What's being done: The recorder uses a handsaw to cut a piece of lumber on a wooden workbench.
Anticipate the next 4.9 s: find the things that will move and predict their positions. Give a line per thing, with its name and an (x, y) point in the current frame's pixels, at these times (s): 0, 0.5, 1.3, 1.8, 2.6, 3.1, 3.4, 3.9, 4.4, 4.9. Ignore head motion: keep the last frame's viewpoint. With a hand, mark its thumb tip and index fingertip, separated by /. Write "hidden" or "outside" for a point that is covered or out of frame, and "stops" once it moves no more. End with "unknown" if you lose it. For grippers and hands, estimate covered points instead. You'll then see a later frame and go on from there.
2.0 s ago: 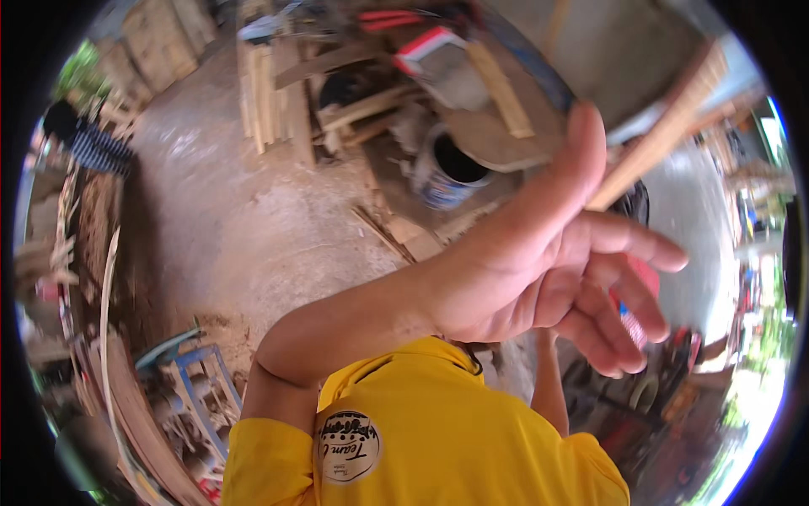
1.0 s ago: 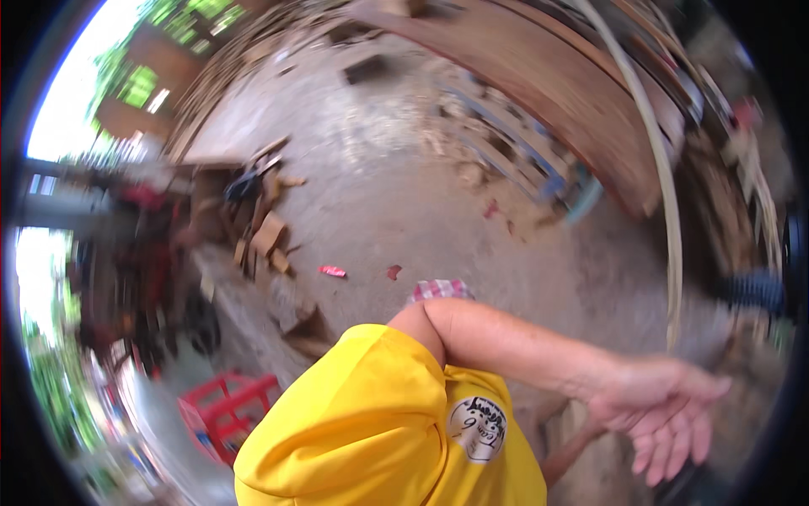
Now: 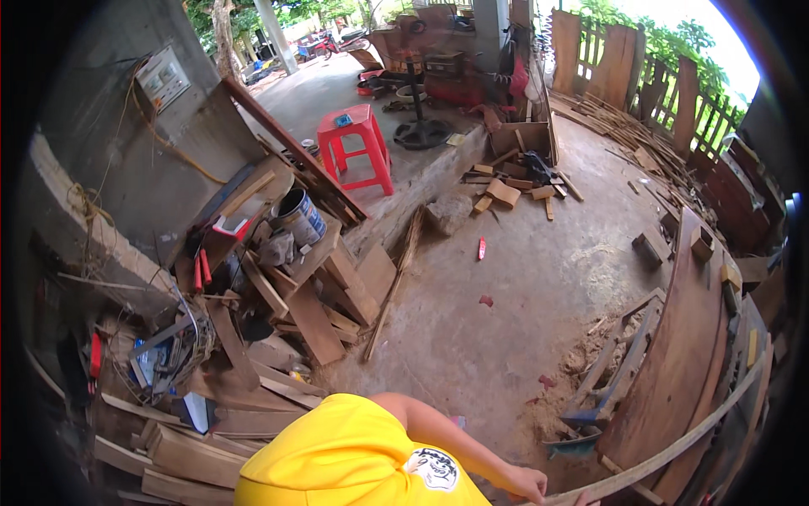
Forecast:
long pale strip of lumber: (660, 458) (628, 459) (643, 406) (687, 416) (669, 412) (625, 401) (604, 392) (589, 385) (613, 384) (588, 377)
thin dark handsaw: hidden hidden (712, 484) (712, 484) (710, 486) hidden (708, 399) (692, 394) (687, 394) (688, 379)
left hand: (539, 502)/(533, 500) (515, 477)/(522, 466) (461, 347)/(461, 351) (597, 367)/(599, 354) (655, 422)/(664, 402) (639, 418)/(646, 393) (644, 412)/(651, 394) (651, 412)/(654, 390) (653, 403)/(652, 385) (630, 395)/(634, 366)
right hand: (586, 488)/(596, 489) (588, 460)/(593, 458) (635, 472)/(634, 468) outside (697, 502)/outside unknown

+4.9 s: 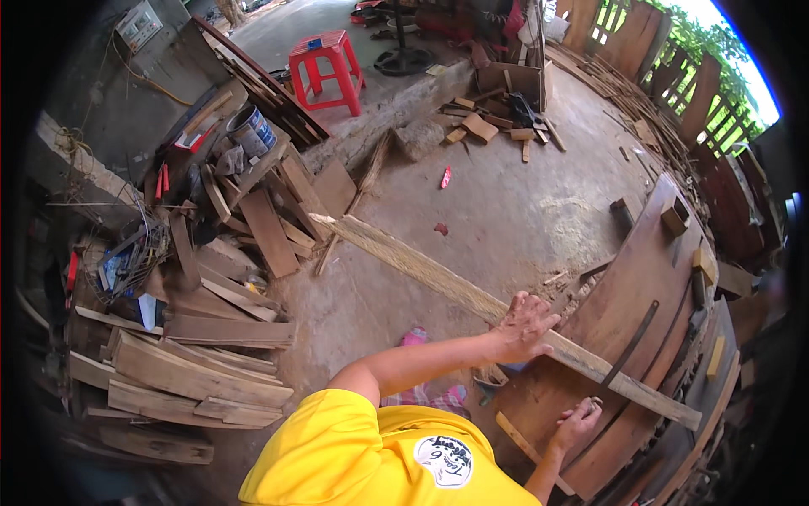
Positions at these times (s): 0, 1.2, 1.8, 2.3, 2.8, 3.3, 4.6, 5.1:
long pale strip of lumber: (503, 316) (550, 348) (562, 354) (559, 349) (533, 340) stops
thin dark handsaw: (624, 355) (615, 367) (608, 372) (618, 352) stops
left hand: (548, 351)/(557, 317) (597, 372)/(594, 357) (595, 369)/(588, 360) (599, 366)/(591, 358) stops
right hand: (590, 399)/(588, 399) (579, 413)/(581, 416) (564, 422)/(570, 425) (573, 403)/(577, 408) (582, 398)/(584, 400) stops

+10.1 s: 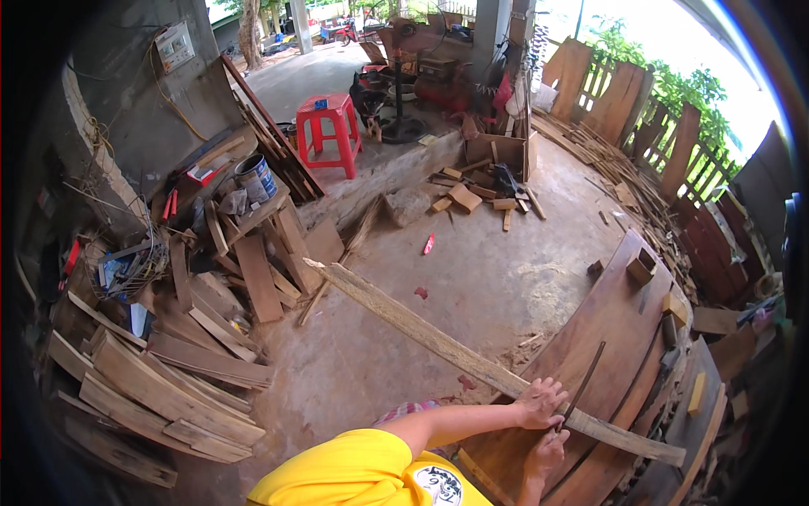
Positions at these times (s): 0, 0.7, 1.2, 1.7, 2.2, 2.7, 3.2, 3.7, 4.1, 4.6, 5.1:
long pale strip of lumber: (496, 376) (493, 377) (521, 395) (525, 394) (528, 395) (524, 395) (524, 396) (524, 396) (517, 392) (503, 383) (502, 384)
thin dark handsaw: (583, 386) (577, 388) (565, 415) (562, 406) (576, 384) (577, 429) (572, 417) (569, 412) (571, 416) (580, 395) (580, 390)
left hand: (560, 419)/(562, 398) (560, 408)/(555, 398) stops
right hand: (553, 431)/(556, 434) (555, 435)/(554, 438) (538, 461)/(540, 466) (537, 452)/(539, 456) (547, 431)/(550, 438) (544, 477)/(546, 482) (544, 463)/(544, 469) (544, 456)/(545, 462) (544, 457)/(546, 461) (554, 442)/(557, 447) (556, 440)/(559, 445)

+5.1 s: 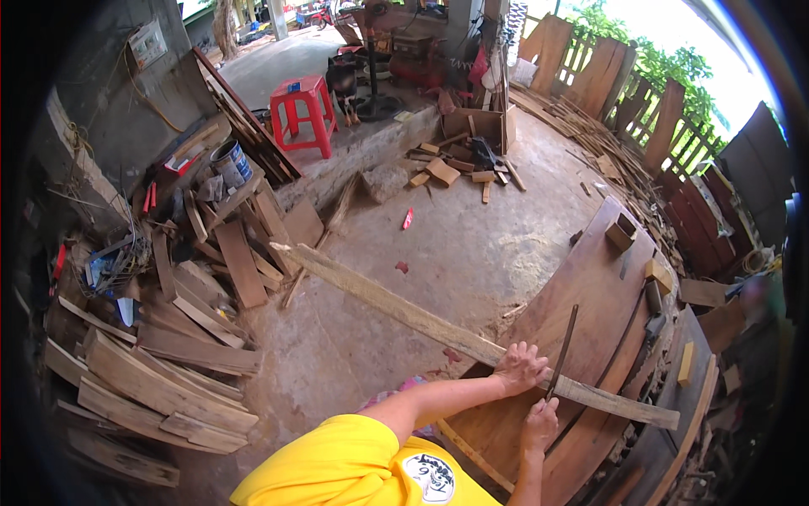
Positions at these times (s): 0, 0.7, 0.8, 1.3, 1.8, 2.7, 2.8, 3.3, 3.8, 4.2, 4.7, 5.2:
long pale strip of lumber: (480, 349) (480, 347) (483, 349) (482, 351) (479, 347) (488, 347) (489, 349) (498, 349) (506, 358) stops
thin dark handsaw: (562, 354) (560, 360) (564, 356) (553, 373) (554, 374) (561, 350) (562, 348) (574, 386) (553, 378) (559, 356) (558, 403) (542, 384)
right hand: (540, 406)/(544, 411) (537, 414)/(542, 418) (539, 407)/(545, 412) (532, 423)/(537, 428) (532, 423)/(539, 427) (538, 400)/(546, 405) (538, 399)/(545, 403) (544, 440)/(549, 437) (529, 425)/(533, 431) (535, 403)/(539, 409) (525, 449)/(530, 455) (517, 432)/(522, 437)

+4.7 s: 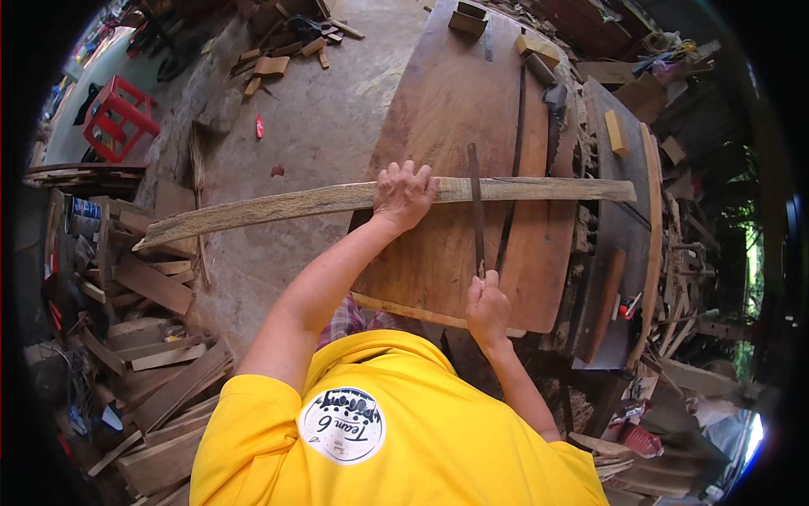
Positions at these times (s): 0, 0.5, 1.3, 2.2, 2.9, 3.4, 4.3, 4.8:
thin dark handsaw: (478, 213) (446, 200) (443, 197) (456, 194) (432, 159) (431, 182) (445, 224) (437, 186)
right hand: (471, 279)/(481, 283) (450, 264)/(460, 268) (446, 265)/(457, 267) (449, 261)/(458, 265) (437, 231)/(441, 236) (438, 246)/(445, 253) (456, 286)/(461, 289) (441, 253)/(448, 258)

